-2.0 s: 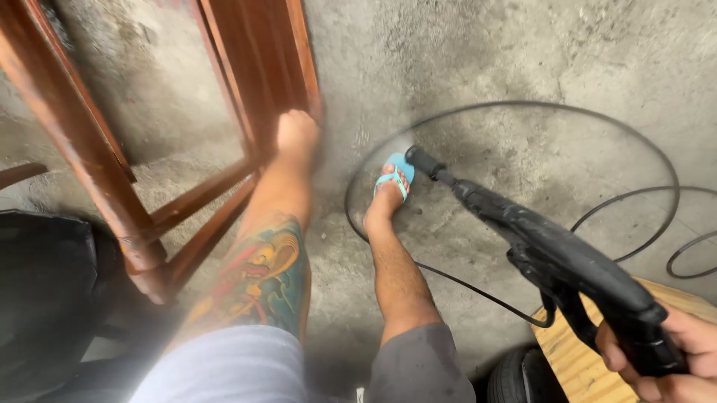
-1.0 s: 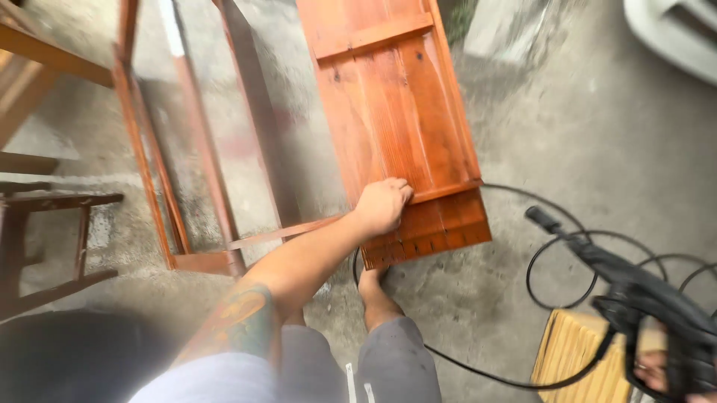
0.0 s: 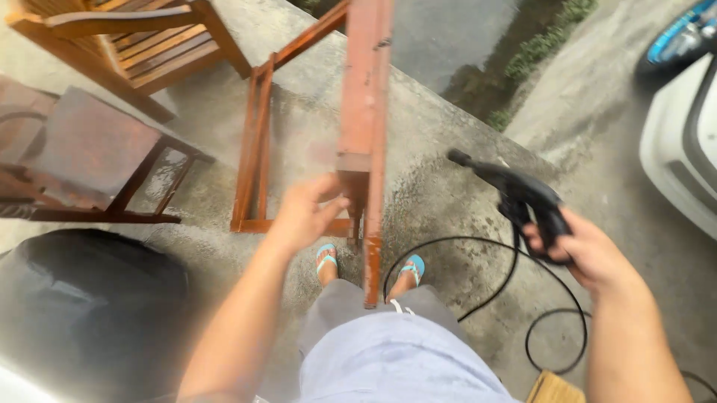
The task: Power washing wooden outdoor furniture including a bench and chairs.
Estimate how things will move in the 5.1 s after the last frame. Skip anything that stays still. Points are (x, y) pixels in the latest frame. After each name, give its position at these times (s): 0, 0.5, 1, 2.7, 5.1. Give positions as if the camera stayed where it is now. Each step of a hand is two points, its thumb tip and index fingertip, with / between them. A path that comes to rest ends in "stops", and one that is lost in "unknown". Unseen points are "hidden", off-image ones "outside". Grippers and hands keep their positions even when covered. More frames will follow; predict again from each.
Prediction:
black pressure washer spray gun: (521, 196) (481, 46) outside (526, 48) (395, 130)
reddish wooden folding bench with taped rail: (353, 123) (310, 87) (329, 68) (268, 170) (310, 145)
left hand: (346, 202)/(342, 186) (307, 161)/(263, 89) (308, 175)/(253, 107) (188, 172)/(167, 183) (274, 203)/(271, 205)
right hand: (559, 252)/(538, 216) (493, 78)/(492, 66) (460, 4)/outside (549, 87)/(544, 69) (434, 161)/(437, 153)

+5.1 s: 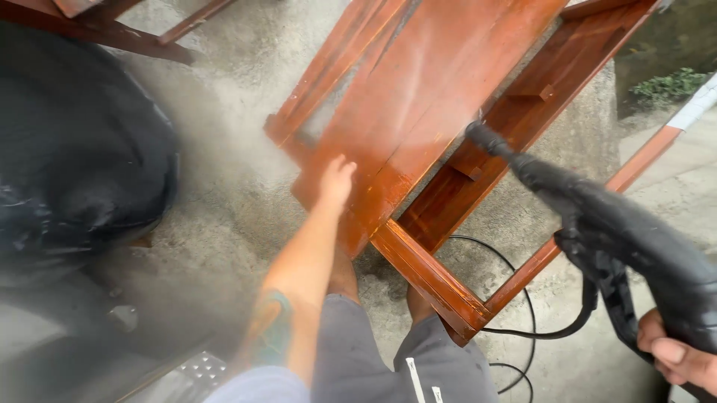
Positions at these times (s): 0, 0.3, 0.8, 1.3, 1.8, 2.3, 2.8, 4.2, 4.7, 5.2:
black pressure washer spray gun: (611, 229) (640, 199) outside outside outside outside outside (628, 100) (402, 260) (375, 160)
reddish wooden folding bench with taped rail: (454, 118) (446, 118) (483, 99) (501, 115) (472, 100) (478, 104) (556, 112) outside hidden hidden
left hand: (352, 165)/(341, 156) (424, 216)/(419, 205) (571, 272)/(546, 221) (579, 240)/(550, 222) (577, 242)/(552, 220) (578, 244)/(558, 223) (566, 210)/(537, 183) outside unknown
right hand: (651, 350)/(660, 338) (671, 300)/(674, 284) outside outside outside outside outside (679, 273)/(676, 215) (498, 376)/(452, 276) (392, 214)/(385, 180)

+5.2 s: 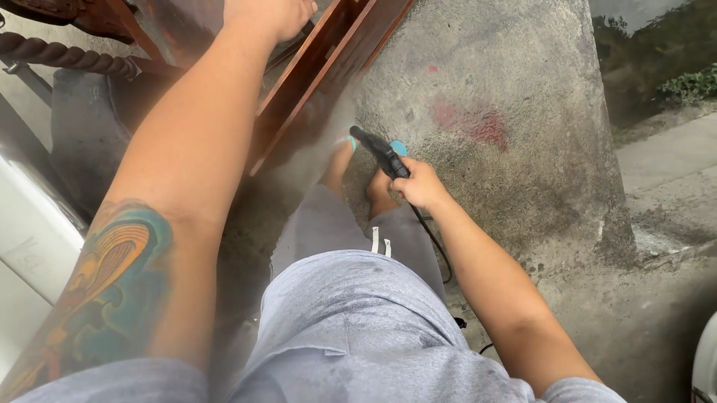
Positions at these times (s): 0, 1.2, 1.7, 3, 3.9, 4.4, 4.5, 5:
black pressure washer spray gun: (383, 154) (423, 117) (341, 182) (356, 279) (507, 286) (578, 343) (594, 344) (634, 252)
reddish wooden folding bench with taped rail: hidden (298, 46) (273, 23) stops
right hand: (395, 186)/(390, 166) (433, 159)/(432, 140) (366, 217)/(354, 187) (378, 305)/(368, 287) (515, 326)/(507, 295) (570, 370)/(571, 359) (585, 368)/(588, 363) (620, 281)/(623, 275)

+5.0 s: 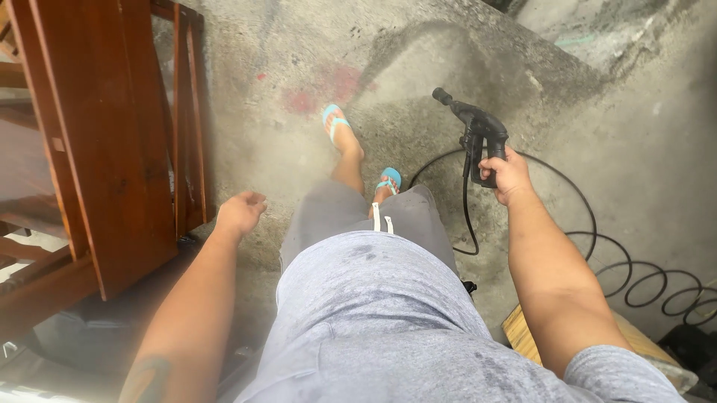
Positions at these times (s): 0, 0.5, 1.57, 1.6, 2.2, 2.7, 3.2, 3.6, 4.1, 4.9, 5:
black pressure washer spray gun: (478, 127) (427, 38) (509, 4) outside (354, 6) (238, 130) (189, 23) outside outside outside outside
reddish wooden folding bench with taped rail: (112, 134) (112, 134) (112, 134) (112, 134) (112, 134) (112, 134) (112, 134) (112, 134) (95, 112) (51, 52) (54, 54)
left hand: (263, 206)/(260, 199) (218, 155)/(218, 149) (297, 140)/(294, 138) (300, 142)/(297, 140) (328, 208)/(323, 206) (308, 238)/(306, 238) (248, 234)/(250, 234) (103, 110)/(91, 106) unknown
right hand: (484, 163)/(486, 155) (434, 79)/(435, 66) (525, 37)/(523, 26) (521, 26)/(519, 14) (393, 7)/(372, 2) (267, 150)/(268, 140) (211, 30)/(213, 22) outside outside outside outside

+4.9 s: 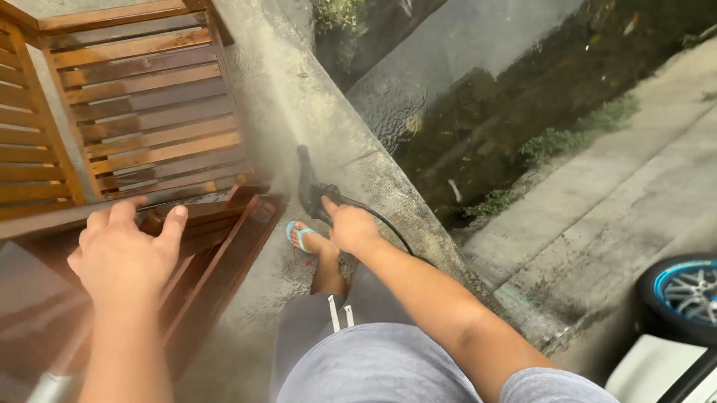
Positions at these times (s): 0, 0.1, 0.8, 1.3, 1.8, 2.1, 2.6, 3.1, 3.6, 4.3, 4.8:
black pressure washer spray gun: (313, 190) (311, 189) (286, 4) outside outside outside (117, 163) (93, 151) (106, 238) (237, 216) (294, 235)
reddish wooden folding bench with taped rail: (196, 285) (197, 286) (127, 328) (127, 328) (127, 328) (123, 307) (84, 355) (81, 364) (145, 338) outside outside
left hand: (185, 213)/(142, 201) (184, 208)/(142, 202) (151, 198)/(136, 199) (168, 216)/(144, 223) (144, 188)/(113, 203) (124, 180)/(92, 195) (114, 178)/(89, 200) (106, 189)/(85, 207) (30, 397)/outside outside outside
right hand: (339, 236)/(329, 196) (326, 233)/(323, 195) (304, 40)/(299, 27) outside outside outside (148, 128)/(118, 143) (121, 116)/(89, 130) (112, 188)/(87, 215) (293, 211)/(274, 205) (351, 235)/(325, 227)

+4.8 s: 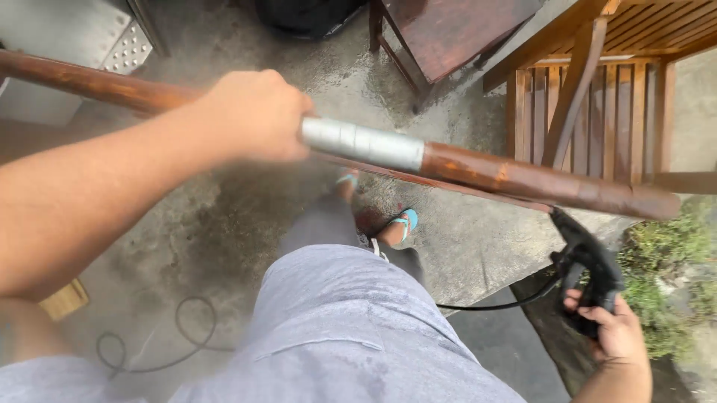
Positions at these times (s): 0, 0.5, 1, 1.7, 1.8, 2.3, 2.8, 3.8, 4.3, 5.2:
black pressure washer spray gun: (586, 260) (469, 238) (399, 221) (316, 166) (296, 148) (317, 110) (341, 93) (427, 139) (465, 135) (480, 103)
reddish wooden folding bench with taped rail: (319, 140) (242, 155) (232, 103) (260, 61) (264, 62) (261, 61) (269, 8) stops
left hand: (306, 150)/(300, 131) (147, 130)/(155, 118) (113, 60)/(116, 55) outside outside outside outside (405, 83)/(420, 72) (447, 86)/(452, 76) (446, 85)/(449, 78)
right hand: (590, 311)/(591, 287) (470, 285)/(474, 267) (394, 261)/(401, 247) (312, 209)/(327, 180) (297, 185)/(307, 159) (311, 126)/(319, 122) (337, 110)/(345, 102) (424, 162)/(428, 150) (467, 161)/(470, 145) (472, 128)/(477, 122)

